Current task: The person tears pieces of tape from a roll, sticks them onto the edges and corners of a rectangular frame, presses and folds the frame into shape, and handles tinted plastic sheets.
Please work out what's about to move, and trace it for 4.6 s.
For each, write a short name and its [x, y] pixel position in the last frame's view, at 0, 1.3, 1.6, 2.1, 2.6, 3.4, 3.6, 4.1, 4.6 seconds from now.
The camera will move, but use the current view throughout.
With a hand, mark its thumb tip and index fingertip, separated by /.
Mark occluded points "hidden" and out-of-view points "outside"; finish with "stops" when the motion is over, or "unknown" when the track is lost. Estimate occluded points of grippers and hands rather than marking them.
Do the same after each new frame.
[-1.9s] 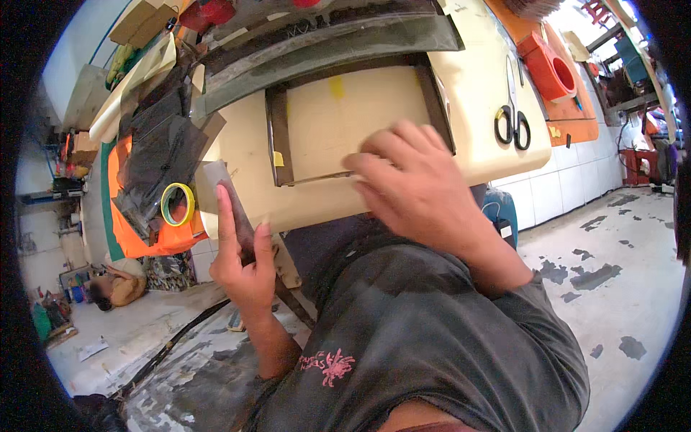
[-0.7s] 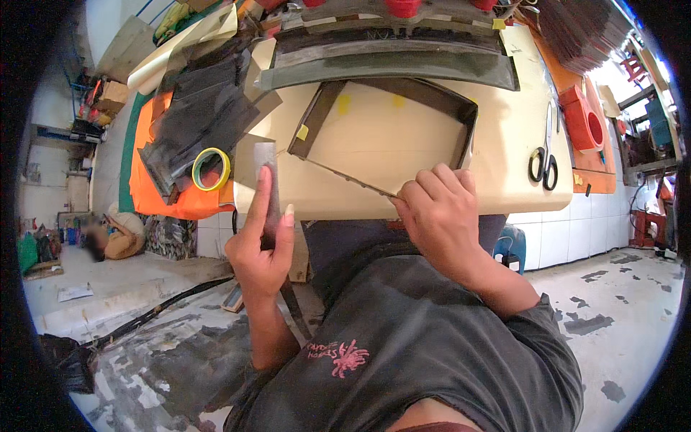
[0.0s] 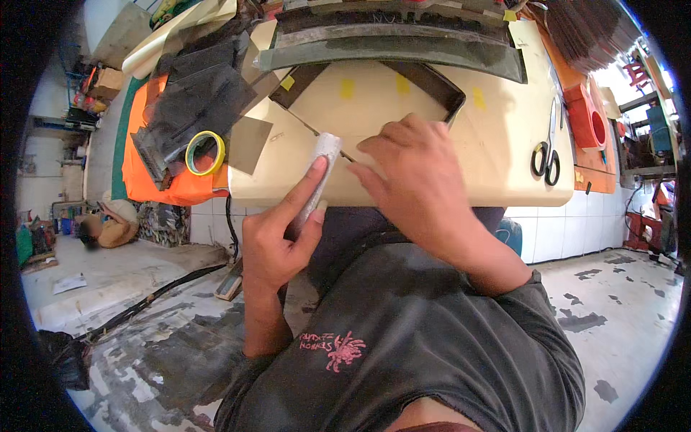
metal ruler: [307, 205] [364, 181] [371, 173] [386, 175] stops
left hand: [314, 208]/[315, 160] [366, 189]/[374, 156] [374, 180]/[379, 150] [384, 176]/[392, 153] [383, 177]/[392, 152] [380, 182]/[389, 159] stops
right hand: [368, 164]/[374, 154] [444, 123]/[443, 123] [446, 124]/[445, 123] [457, 122]/[456, 123] stops

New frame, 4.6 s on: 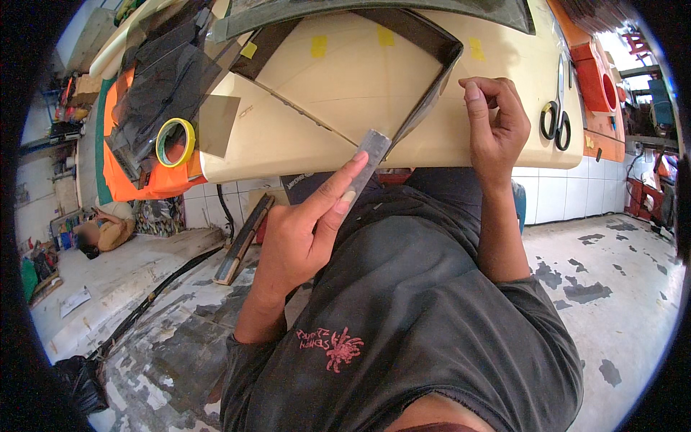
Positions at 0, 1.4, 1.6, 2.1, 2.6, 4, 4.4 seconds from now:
metal ruler: [350, 191] [353, 191] [354, 190] [331, 205] [98, 255] hidden hidden
yellow tape roll: [175, 143] [175, 143] [175, 143] [175, 143] [175, 143] [203, 245] [212, 261]
left hand: [346, 200]/[357, 158] [347, 201]/[362, 157] [347, 200]/[361, 160] [324, 214]/[337, 169] [105, 226]/[87, 209] unknown
right hand: [469, 86]/[467, 85] [472, 87]/[469, 86] [472, 86]/[470, 85] [465, 85]/[461, 85] [442, 111]/[435, 110] unknown

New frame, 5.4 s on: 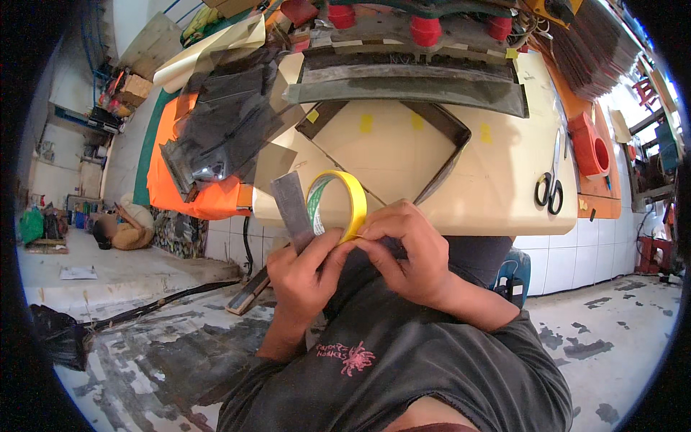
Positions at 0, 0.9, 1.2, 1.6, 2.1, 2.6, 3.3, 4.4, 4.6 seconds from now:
metal ruler: [301, 233] [314, 240] [311, 225] [222, 169] [312, 195] [375, 210] stops
yellow tape roll: [337, 206] [339, 211] [340, 206] [241, 157] [262, 156] stops
small piece of yellow tape: hidden hidden hidden hidden hidden hidden hidden [433, 170] [408, 175]
left hand: [348, 240]/[338, 232] [355, 247]/[353, 232] [347, 243]/[345, 227] [250, 175]/[244, 169] [326, 199]/[295, 157] [378, 217]/[379, 191] [373, 212]/[376, 187] stops
right hand: [359, 246]/[370, 231] [368, 240]/[372, 233] [416, 206]/[418, 197] [425, 206]/[431, 201] [453, 175]/[459, 170] [448, 170]/[452, 168] [443, 171]/[446, 170] [436, 169]/[439, 162] [411, 175]/[410, 168]

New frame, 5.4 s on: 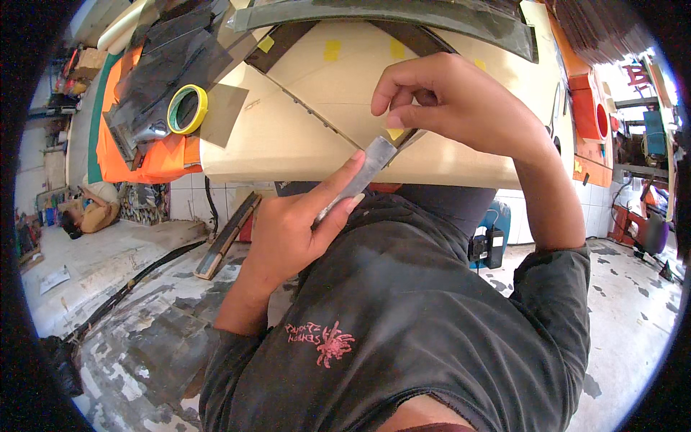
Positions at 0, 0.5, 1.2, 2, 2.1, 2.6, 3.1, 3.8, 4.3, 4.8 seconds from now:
right hand: [393, 117]/[389, 107] [393, 124]/[390, 111] [398, 126]/[395, 112] [394, 120]/[399, 116] [393, 117]/[397, 113] [401, 120]/[393, 113] [398, 125]/[385, 115] [401, 128]/[393, 118] [403, 127]/[395, 117] [408, 111]/[401, 103]

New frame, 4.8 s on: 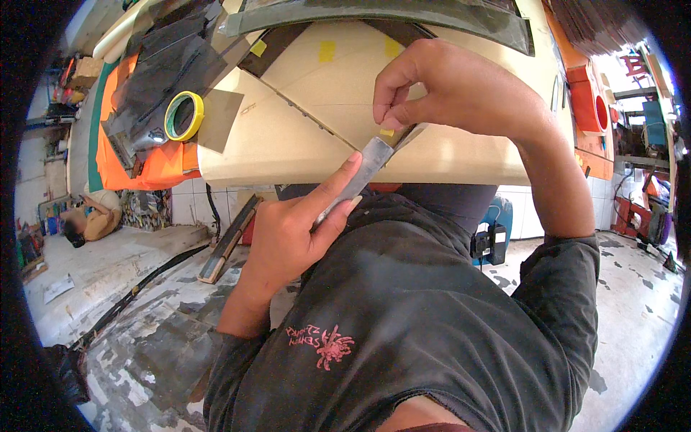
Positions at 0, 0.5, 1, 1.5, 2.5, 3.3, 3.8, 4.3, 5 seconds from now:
metal ruler: [347, 193] [350, 189] [348, 185] [355, 184] [360, 185] stops
small piece of yellow tape: [387, 132] [386, 123] [390, 135] [398, 135] [403, 136] stops
left hand: [349, 206]/[355, 152] [352, 201]/[358, 150] [351, 199]/[357, 149] [357, 197]/[363, 147] [360, 197]/[368, 148] stops
right hand: [394, 117]/[387, 108] [396, 111]/[398, 105] [391, 120]/[381, 111] [400, 120]/[387, 113] [404, 123]/[392, 109] stops

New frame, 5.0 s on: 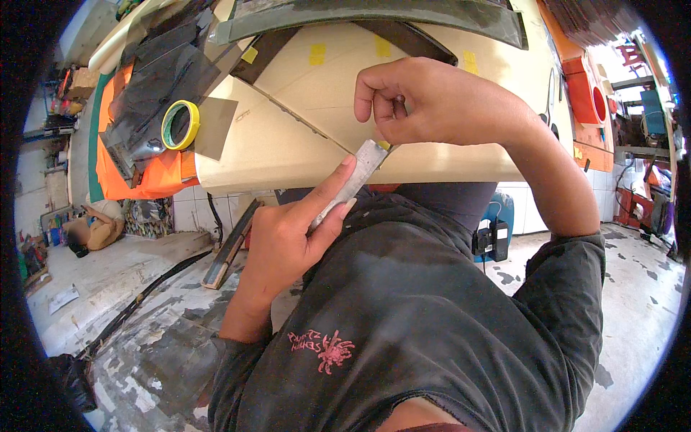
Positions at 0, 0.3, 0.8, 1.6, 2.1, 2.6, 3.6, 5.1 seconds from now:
metal ruler: [341, 195] [341, 196] [341, 198] [343, 195] [345, 197] [322, 189] [233, 268] [140, 315]
left hand: [345, 208]/[347, 158] [344, 209]/[347, 159] [344, 211]/[348, 161] [345, 208]/[348, 159] [349, 210]/[352, 158] [330, 197]/[328, 144] [254, 276]/[222, 207] [146, 308]/[91, 245]
right hand: [385, 131]/[377, 120] [385, 131]/[375, 119] [385, 138]/[375, 124] [389, 134]/[375, 117] [397, 139]/[395, 134] [432, 158]/[403, 150] [380, 287]/[370, 216] [431, 261]/[437, 243]

